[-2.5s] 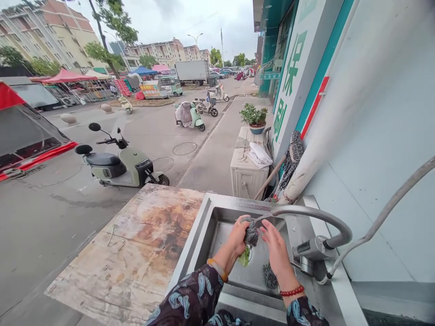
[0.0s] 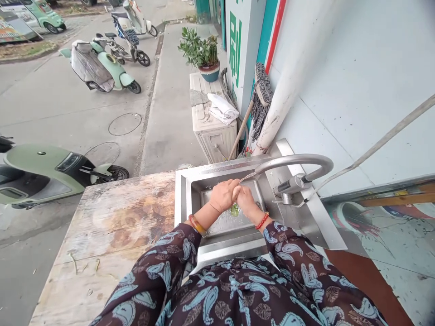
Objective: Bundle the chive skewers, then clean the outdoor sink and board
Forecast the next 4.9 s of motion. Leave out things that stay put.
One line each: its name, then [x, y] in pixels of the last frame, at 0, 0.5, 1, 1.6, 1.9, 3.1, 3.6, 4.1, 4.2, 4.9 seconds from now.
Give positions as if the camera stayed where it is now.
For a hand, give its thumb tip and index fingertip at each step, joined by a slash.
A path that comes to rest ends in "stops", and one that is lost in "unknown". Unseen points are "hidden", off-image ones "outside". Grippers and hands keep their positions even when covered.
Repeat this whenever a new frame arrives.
gray cleaning cloth: hidden [235, 208] [223, 219] [224, 218] [226, 218] [243, 225] [242, 232] [232, 237] [230, 237] [220, 242]
left hand: [241, 188]/[239, 184] [232, 196]/[233, 208] [221, 204]/[222, 215] [220, 204]/[223, 212] [221, 204]/[224, 212] [243, 217]/[239, 206] [233, 235]/[246, 217] [237, 235]/[247, 224] [234, 236]/[244, 224] [220, 252]/[219, 231]

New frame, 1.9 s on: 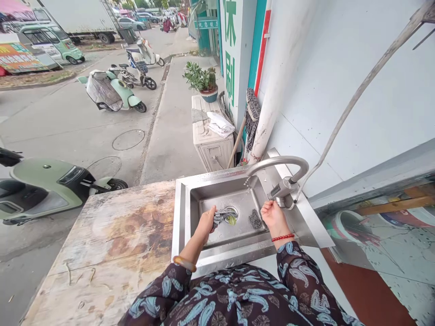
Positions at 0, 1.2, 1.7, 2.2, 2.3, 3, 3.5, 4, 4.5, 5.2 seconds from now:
gray cleaning cloth: [222, 217] [237, 223] [236, 227] [227, 234] [226, 236] [216, 244] [157, 302] [175, 238] [146, 281] [145, 285]
left hand: [218, 203]/[220, 213] [237, 215]/[234, 207] [227, 230]/[239, 214] [232, 233]/[241, 223] [229, 233]/[239, 223] [216, 253]/[216, 233] [141, 307]/[151, 286] outside/[112, 320] outside/[94, 325] [65, 318]/[69, 318]
right hand: [272, 200]/[272, 203] [229, 229]/[225, 214] [229, 228]/[230, 228] [232, 246]/[230, 241] [231, 244]/[228, 239] [217, 245]/[217, 243] [157, 288]/[161, 282] [179, 242]/[174, 232] [151, 277]/[148, 267] [138, 293]/[151, 275]

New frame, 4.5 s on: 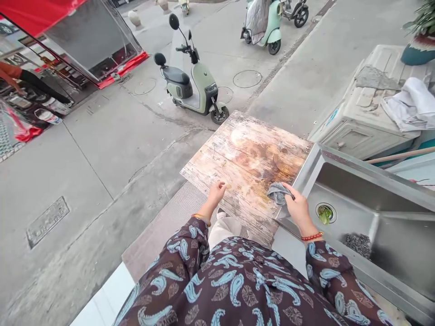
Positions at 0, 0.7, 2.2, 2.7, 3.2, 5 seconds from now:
gray cleaning cloth: [278, 193] [255, 190] [225, 131] [268, 135] hidden [190, 170]
thin yellow-green chive strand: [213, 152] [213, 152] hidden hidden [197, 141] [176, 137]
left hand: [225, 187]/[226, 184] [213, 166]/[214, 168] [197, 146]/[197, 151] [196, 145]/[197, 151] [196, 145]/[197, 151] [181, 141]/[182, 142]
right hand: [288, 195]/[282, 185] [251, 191]/[260, 188] [226, 134]/[224, 131] [265, 134]/[271, 131] unknown

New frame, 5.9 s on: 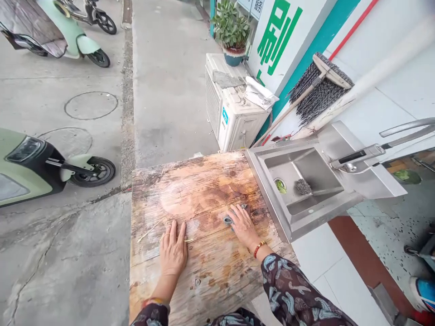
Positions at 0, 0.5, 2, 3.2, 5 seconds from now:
gray cleaning cloth: [232, 216] [247, 159] [298, 231] [262, 158] hidden
thin yellow-green chive strand: [153, 231] [154, 229] hidden [251, 206] [265, 185]
left hand: [184, 239]/[184, 225] [184, 238]/[184, 225] [225, 270]/[220, 251] [273, 191]/[266, 182] [276, 175]/[271, 166]
right hand: [236, 223]/[226, 212] [245, 166]/[240, 166] [306, 238]/[297, 224] [264, 166]/[255, 159] [322, 159]/[318, 159]

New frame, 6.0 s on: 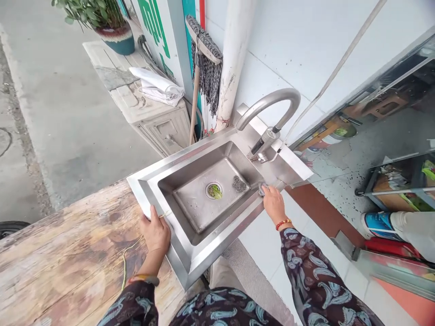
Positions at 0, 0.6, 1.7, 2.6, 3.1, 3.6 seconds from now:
gray cleaning cloth: [262, 189] [272, 184] [241, 206] [202, 237] [187, 275] [174, 257]
thin yellow-green chive strand: [125, 258] [127, 257] [127, 267] [123, 270] [122, 277] [127, 290]
left hand: [162, 218]/[154, 206] [162, 217]/[154, 205] [162, 221]/[155, 209] [161, 223]/[156, 210] [146, 247]/[145, 234] outside/[132, 310]
right hand: [267, 196]/[262, 189] [270, 192]/[266, 184] [247, 216]/[240, 214] [211, 228]/[204, 231] [189, 268]/[178, 271] [172, 274]/[159, 272]

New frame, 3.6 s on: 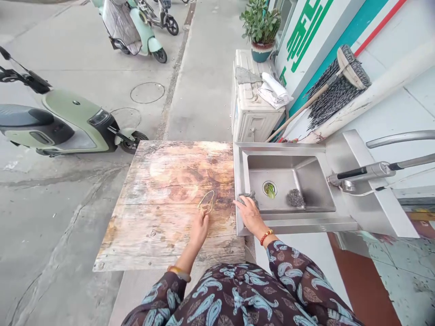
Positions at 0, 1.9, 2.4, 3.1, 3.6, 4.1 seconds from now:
gray cleaning cloth: [247, 200] [282, 201] [283, 202] [284, 204] [302, 180] [312, 167]
metal faucet handle: [347, 187] [347, 187] [347, 187] [347, 187] [361, 181] [358, 184]
left hand: [207, 216]/[209, 211] [281, 213]/[269, 204] [290, 213]/[275, 201] [287, 196]/[282, 193] [301, 172]/[297, 172] [313, 159]/[309, 159]

